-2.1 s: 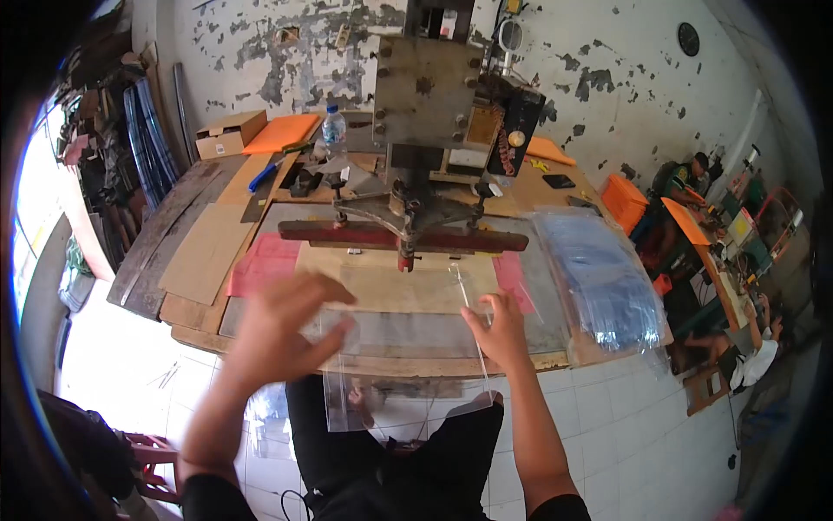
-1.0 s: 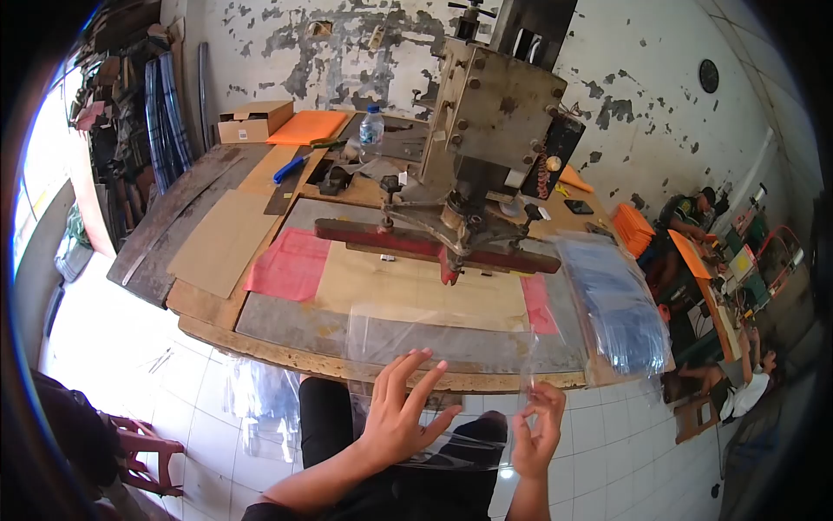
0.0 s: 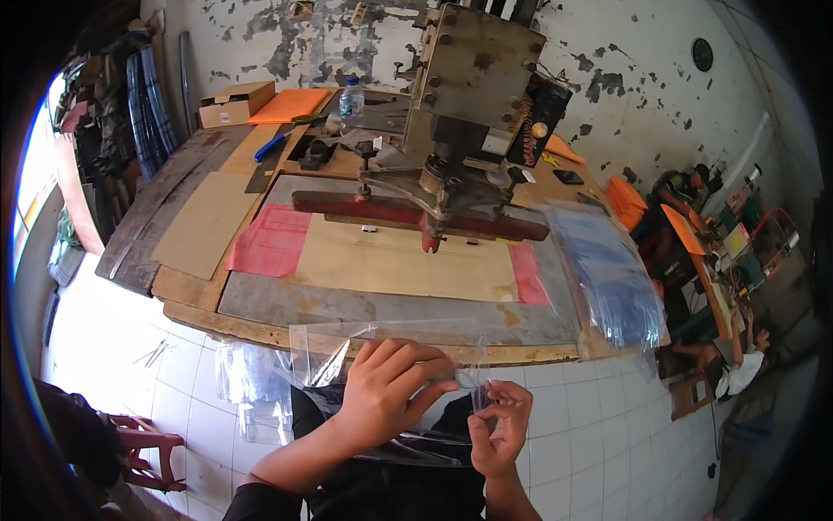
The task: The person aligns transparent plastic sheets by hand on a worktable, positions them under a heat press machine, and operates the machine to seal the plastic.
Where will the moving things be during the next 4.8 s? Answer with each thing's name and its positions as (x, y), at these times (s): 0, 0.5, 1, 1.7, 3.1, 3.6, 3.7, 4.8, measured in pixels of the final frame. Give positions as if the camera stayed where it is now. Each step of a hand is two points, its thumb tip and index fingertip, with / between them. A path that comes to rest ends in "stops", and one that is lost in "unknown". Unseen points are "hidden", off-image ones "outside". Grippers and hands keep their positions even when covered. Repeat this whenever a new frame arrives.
transparent plastic sheet: (391, 388) (389, 384) (388, 382) (399, 399) (401, 403) (403, 403) (404, 403) (400, 392)
left hand: (447, 385)/(448, 363) (440, 382)/(449, 372) (430, 406)/(455, 387) (440, 399)/(453, 385) (453, 403)/(453, 396) (440, 392)/(451, 388) (438, 396)/(454, 385) (418, 414)/(436, 411)
right hand: (469, 417)/(480, 412) (464, 414)/(491, 390) (459, 402)/(469, 383) (462, 401)/(472, 386) (471, 395)/(479, 391) (468, 394)/(472, 378) (469, 396)/(473, 378) (452, 430)/(445, 418)

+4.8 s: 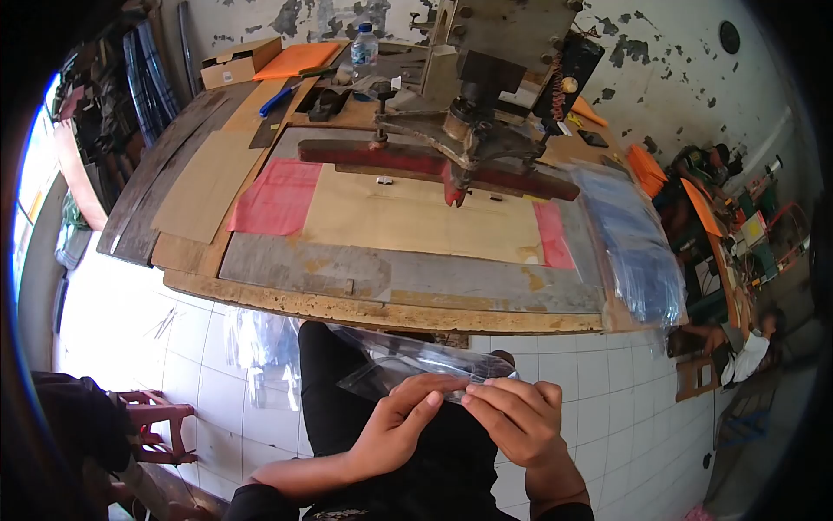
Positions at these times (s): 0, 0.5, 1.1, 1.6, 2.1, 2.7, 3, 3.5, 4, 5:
transparent plastic sheet: (419, 367) (417, 368) (430, 377) (424, 379) (427, 397) (433, 405) (459, 373) (433, 328) stops
left hand: (439, 394)/(459, 388) (443, 399)/(447, 401) (457, 405)/(461, 387) (458, 396)/(461, 389) (450, 391)/(442, 368) (444, 372)/(438, 365) (387, 319)/(377, 318) (369, 265)/(357, 232) (364, 259)/(366, 244) (366, 260)/(364, 246)
right hand: (477, 412)/(470, 399) (478, 409)/(474, 397) (488, 393)/(490, 379) (467, 403)/(476, 385) (494, 375)/(499, 368) (511, 354)/(513, 349) (581, 301)/(573, 296) (527, 269)/(522, 271) (533, 265)/(527, 269) (528, 277)/(520, 266)

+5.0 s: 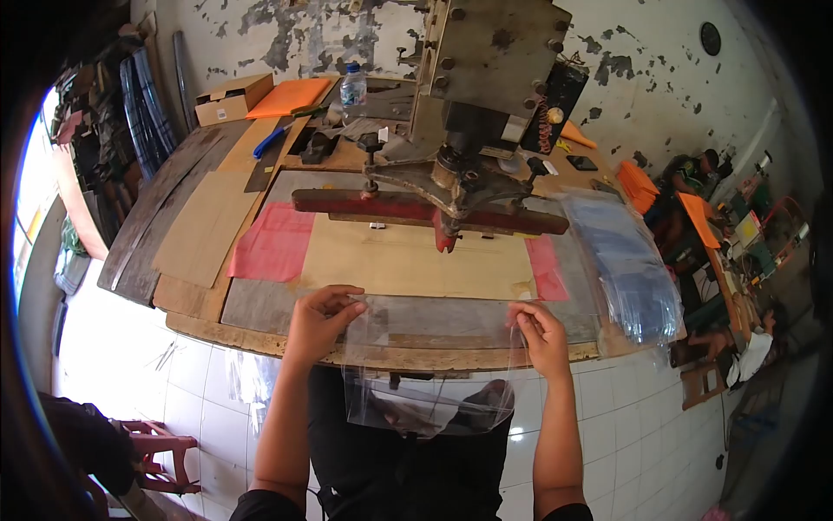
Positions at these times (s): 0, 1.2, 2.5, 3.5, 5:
right hand: (520, 315)/(512, 305) (521, 318)/(514, 312) (525, 305)/(527, 303) (535, 304)/(532, 301) (533, 315)/(523, 301)

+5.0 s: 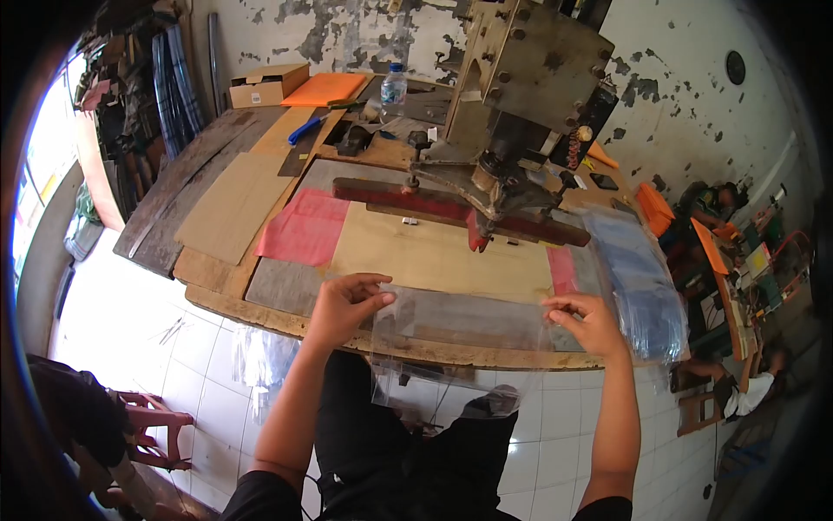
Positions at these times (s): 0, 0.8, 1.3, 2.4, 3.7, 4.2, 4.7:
transparent plastic sheet: (458, 354) (481, 359) (476, 357) (459, 354) stops
left hand: (390, 299)/(387, 285) (406, 246)/(407, 233) (410, 250)/(410, 237) (342, 240)/(342, 228) (364, 249)/(366, 245) (372, 258)/(371, 249) (375, 257)/(375, 253)
right hand: (553, 318)/(545, 304) (619, 312)/(617, 302) (618, 316)/(618, 309) (596, 298)/(599, 296) (579, 291)/(581, 276) (572, 296)/(569, 285) (576, 296)/(572, 285)

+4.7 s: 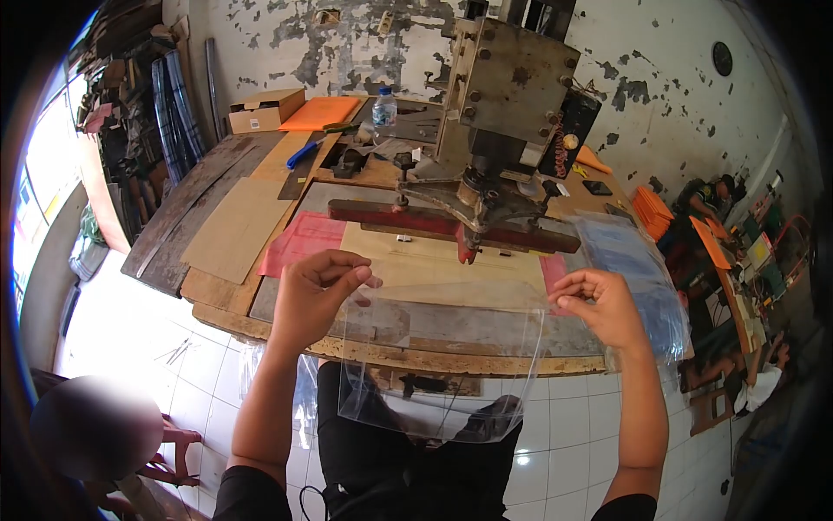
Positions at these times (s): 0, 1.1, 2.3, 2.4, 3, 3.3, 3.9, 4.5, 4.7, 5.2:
transparent plastic sheet: (445, 357) (452, 378) (466, 379) (466, 373) (452, 339) (451, 332) (460, 321) (455, 315) stops
left hand: (365, 271)/(365, 268) (380, 335)/(377, 333) (373, 336)/(367, 337) (380, 308)/(372, 311) (391, 268)/(386, 263) (395, 269)/(390, 270) (396, 258)/(396, 255) stops
right hand: (561, 300)/(557, 289) (548, 346)/(549, 338) (567, 345)/(568, 343) (559, 319)/(559, 318) (514, 282)/(516, 279) (519, 288)/(516, 281) (522, 279)/(517, 268) stops

